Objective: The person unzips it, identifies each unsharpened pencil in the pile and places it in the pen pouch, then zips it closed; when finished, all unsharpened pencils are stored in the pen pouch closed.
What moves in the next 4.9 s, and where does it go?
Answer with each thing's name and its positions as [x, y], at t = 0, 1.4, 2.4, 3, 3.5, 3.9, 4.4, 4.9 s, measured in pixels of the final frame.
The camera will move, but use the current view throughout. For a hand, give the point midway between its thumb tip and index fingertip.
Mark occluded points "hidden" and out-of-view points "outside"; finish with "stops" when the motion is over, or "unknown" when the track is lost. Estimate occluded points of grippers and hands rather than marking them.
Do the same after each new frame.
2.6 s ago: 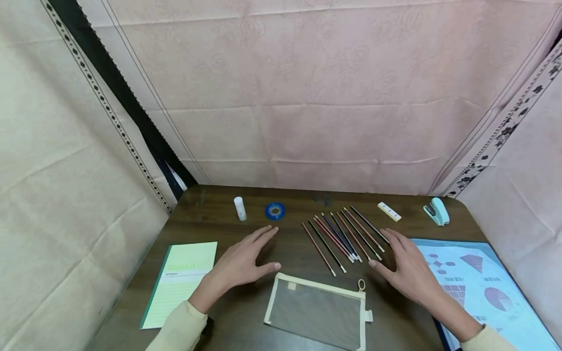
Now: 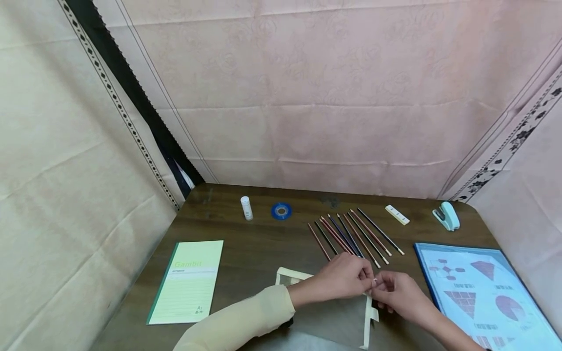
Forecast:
mesh zipper pen pouch: [325, 312] [318, 287] [319, 281] [320, 278] [319, 273] [315, 270] [309, 269] [301, 268]
left hand: [371, 284] [331, 269] [300, 256] [279, 247] [263, 238] [261, 233] [269, 234] [293, 258]
right hand: [367, 290] [362, 285] [360, 283] [364, 284] [367, 286] [359, 288] [347, 288] [331, 290]

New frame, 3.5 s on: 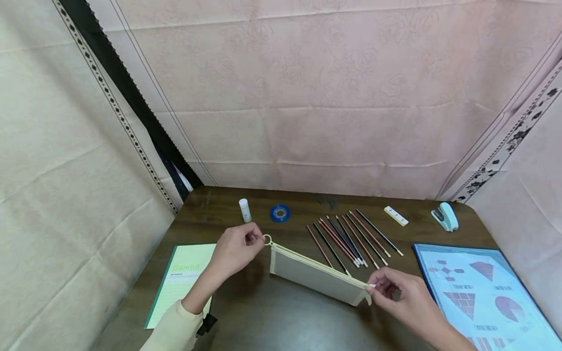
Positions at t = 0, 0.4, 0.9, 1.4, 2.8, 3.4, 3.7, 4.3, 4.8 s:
mesh zipper pen pouch: [318, 275] [314, 272] [308, 272] [300, 270] [289, 274] stops
left hand: [262, 241] [259, 236] [267, 236] [292, 260] [290, 262] stops
right hand: [366, 288] [358, 290] [345, 290] [330, 293] [321, 260] [318, 245] [316, 246] stops

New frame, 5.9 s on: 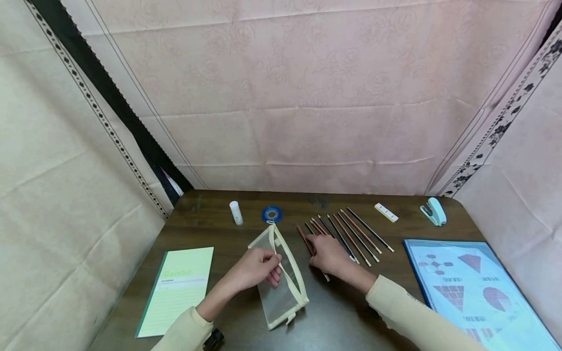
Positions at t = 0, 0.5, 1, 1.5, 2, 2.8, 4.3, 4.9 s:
red unsharpened pencil: [313, 253] [308, 241] [304, 235] [294, 250] [289, 259] [289, 264] hidden hidden
right hand: [307, 247] [304, 234] [301, 228] [291, 242] [285, 251] [287, 256] [314, 237] [318, 244]

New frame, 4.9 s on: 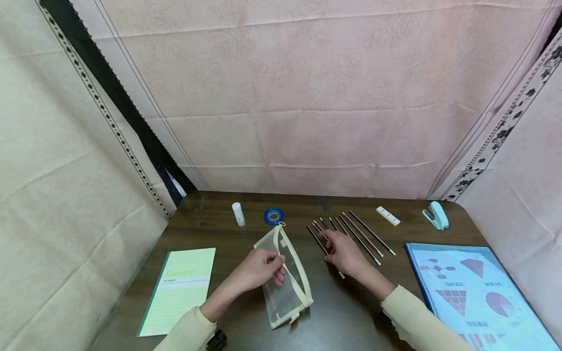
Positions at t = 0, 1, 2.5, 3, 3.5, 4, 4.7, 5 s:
dark unsharpened pencil: [325, 253] [325, 253] [307, 238] [299, 252] [297, 259] [294, 264] hidden hidden
right hand: [320, 246] [320, 250] [305, 235] [297, 251] [297, 258] [292, 263] [297, 261] [304, 255]

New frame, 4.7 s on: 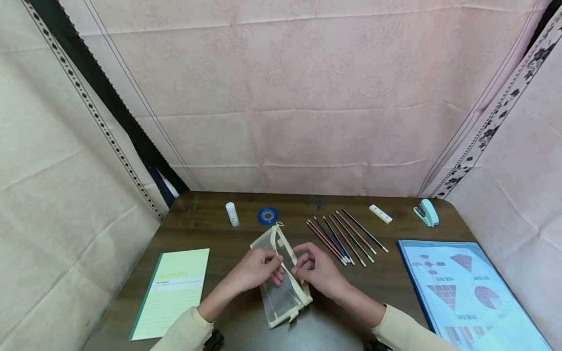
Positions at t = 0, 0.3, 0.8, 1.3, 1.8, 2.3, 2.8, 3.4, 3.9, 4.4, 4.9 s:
red unsharpened pencil: [353, 238] [353, 238] [353, 238] [353, 238] [353, 238] [353, 238] [352, 237] [349, 238] [345, 237] [340, 224] [328, 223]
right hand: [292, 260] [298, 254] [316, 243] [336, 234] [341, 235] [343, 237] [342, 238] [342, 238] [341, 235] [337, 223] [326, 223]

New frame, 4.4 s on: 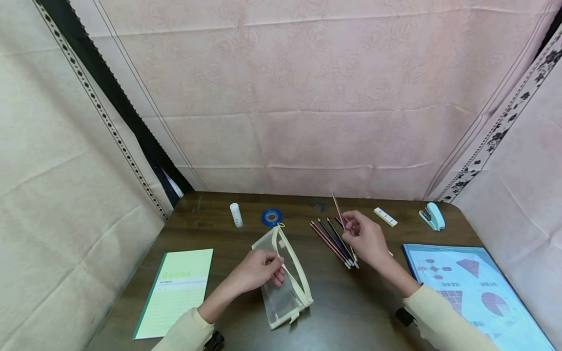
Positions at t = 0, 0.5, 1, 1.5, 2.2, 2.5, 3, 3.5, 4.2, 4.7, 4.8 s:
red unsharpened pencil: [344, 226] [333, 226] [321, 231] [306, 242] [297, 255] [295, 258] [293, 265] hidden hidden hidden hidden
right hand: [341, 225] [330, 225] [318, 229] [303, 241] [294, 254] [293, 257] [293, 261] [298, 255] [325, 242] [340, 231] [343, 230]

